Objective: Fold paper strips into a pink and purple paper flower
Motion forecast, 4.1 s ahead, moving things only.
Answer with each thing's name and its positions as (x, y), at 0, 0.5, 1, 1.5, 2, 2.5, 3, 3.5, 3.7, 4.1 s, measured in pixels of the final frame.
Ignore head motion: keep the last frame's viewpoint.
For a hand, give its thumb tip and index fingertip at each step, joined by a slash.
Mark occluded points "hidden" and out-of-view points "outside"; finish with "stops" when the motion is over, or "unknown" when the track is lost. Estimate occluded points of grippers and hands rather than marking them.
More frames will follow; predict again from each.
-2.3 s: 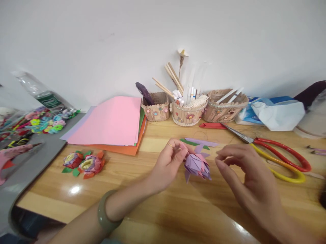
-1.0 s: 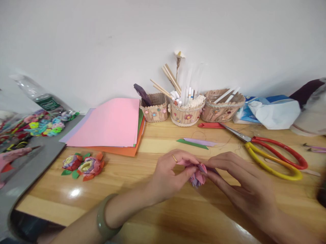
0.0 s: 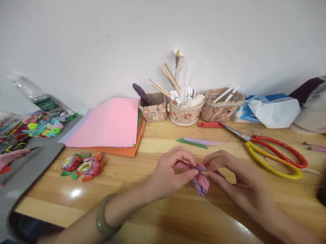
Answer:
pink and purple paper flower: (200, 180) (198, 184) (197, 184) (196, 180) (194, 160) (195, 160) (195, 162) (192, 163) stops
left hand: (199, 170)/(196, 170) (203, 169)/(191, 167) (198, 170)/(192, 166) (196, 162)/(194, 163) (189, 154)/(191, 156) (191, 160)/(192, 162) (194, 159)/(193, 163) (187, 155)/(185, 156) (186, 153)/(183, 155) (182, 148)/(178, 151)
right hand: (205, 171)/(209, 176) (197, 167)/(200, 171) (196, 167)/(201, 174) (198, 165)/(198, 171) (211, 161)/(211, 164) (198, 165)/(198, 174) (196, 163)/(201, 178) (198, 164)/(206, 182) (197, 166)/(204, 182) (200, 170)/(204, 183)

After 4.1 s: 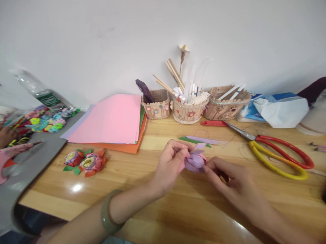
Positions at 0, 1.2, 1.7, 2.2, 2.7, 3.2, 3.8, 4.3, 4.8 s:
pink and purple paper flower: (195, 161) (207, 176) (206, 174) (207, 186) (206, 184) (200, 177) (204, 172) (196, 162) (196, 164)
left hand: (186, 145)/(182, 149) (201, 166)/(203, 166) (203, 168)/(203, 167) (200, 176)/(200, 175) (205, 169)/(197, 165) (198, 162)/(198, 160) (218, 197)/(213, 172) (203, 170)/(196, 153) (206, 165)/(194, 153)
right hand: (203, 169)/(208, 181) (211, 170)/(207, 165) (211, 168)/(215, 171) (208, 178)/(212, 182) (206, 166)/(205, 172) (203, 164)/(201, 168) (217, 166)/(210, 165) (206, 162)/(208, 172) (205, 166)/(209, 176)

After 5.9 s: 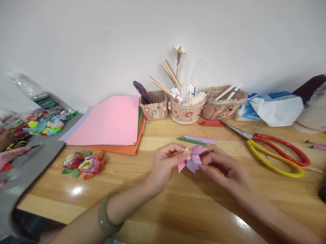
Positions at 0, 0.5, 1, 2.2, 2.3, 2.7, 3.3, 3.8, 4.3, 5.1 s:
pink and purple paper flower: (193, 159) (200, 166) (199, 177) (205, 178) (204, 178) (202, 178) (199, 177) (194, 165) (193, 165) (191, 167)
left hand: (190, 153)/(187, 154) (196, 154)/(197, 157) (198, 161)/(194, 158) (195, 164)/(198, 159) (197, 163)/(197, 159) (199, 164)/(195, 161) (194, 163)/(194, 164) (208, 180)/(205, 149) (197, 169)/(203, 143) (205, 176)/(196, 144)
right hand: (199, 164)/(201, 173) (217, 154)/(210, 151) (199, 164)/(192, 159) (203, 160)/(209, 168) (202, 160)/(208, 167) (200, 160)/(198, 162) (202, 165)/(200, 166) (215, 166)/(207, 167) (202, 162)/(208, 172) (200, 165)/(207, 175)

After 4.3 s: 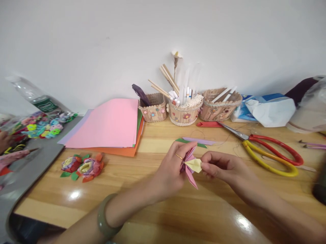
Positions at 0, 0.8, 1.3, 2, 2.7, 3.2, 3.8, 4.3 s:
pink and purple paper flower: (191, 165) (188, 168) (191, 165) (199, 175) (198, 177) (199, 179) stops
left hand: (194, 170)/(200, 144) (203, 176)/(193, 145) (197, 165)/(194, 152) (197, 162)/(195, 160) (197, 162)/(190, 163) (198, 162)/(193, 161) (198, 166)/(190, 164) (197, 167)/(191, 166)
right hand: (199, 162)/(205, 173) (197, 166)/(204, 175) (207, 157)/(196, 152) (203, 162)/(195, 157) (202, 164)/(200, 165) (200, 161)/(202, 169) (200, 163)/(202, 170) (202, 168)/(199, 169)

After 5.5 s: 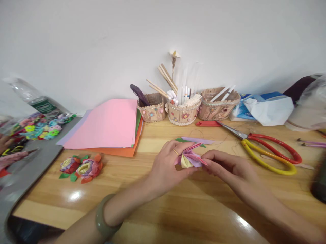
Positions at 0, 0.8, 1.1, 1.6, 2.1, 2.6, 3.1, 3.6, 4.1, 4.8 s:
pink and purple paper flower: (190, 159) (189, 161) (189, 157) (200, 164) (196, 171) (197, 172) (197, 172) (196, 171) (197, 178) (196, 171)
left hand: (200, 168)/(196, 144) (202, 173)/(192, 151) (195, 161)/(186, 147) (195, 159)/(201, 153) (196, 164)/(197, 159) (193, 163)/(194, 161) (192, 164)/(195, 162) (195, 169)/(195, 170) (197, 166)/(192, 165) (197, 168)/(195, 154)
right hand: (202, 160)/(202, 171) (196, 162)/(199, 173) (202, 158)/(204, 166) (207, 160)/(202, 145) (201, 165)/(199, 156) (203, 166)/(199, 162) (203, 168)/(200, 163) (204, 167)/(204, 171) (197, 163)/(199, 167) (204, 164)/(203, 168)

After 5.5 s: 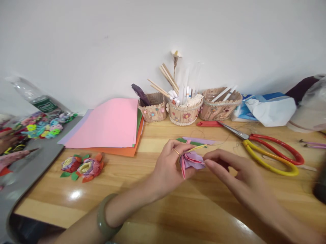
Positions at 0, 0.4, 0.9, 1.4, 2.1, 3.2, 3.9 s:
pink and purple paper flower: (192, 161) (193, 163) (191, 162) (191, 156) (208, 174) (198, 174) (197, 179)
left hand: (198, 168)/(195, 146) (207, 178)/(197, 153) (206, 179)/(191, 151) (199, 165)/(193, 149) (205, 175)/(204, 164) (197, 163)/(195, 163) (198, 164)/(190, 162)
right hand: (206, 161)/(205, 167) (201, 161)/(207, 176) (199, 162)/(202, 175) (204, 161)/(217, 178) (205, 157)/(203, 162) (198, 161)/(208, 165) (198, 163)/(201, 165)

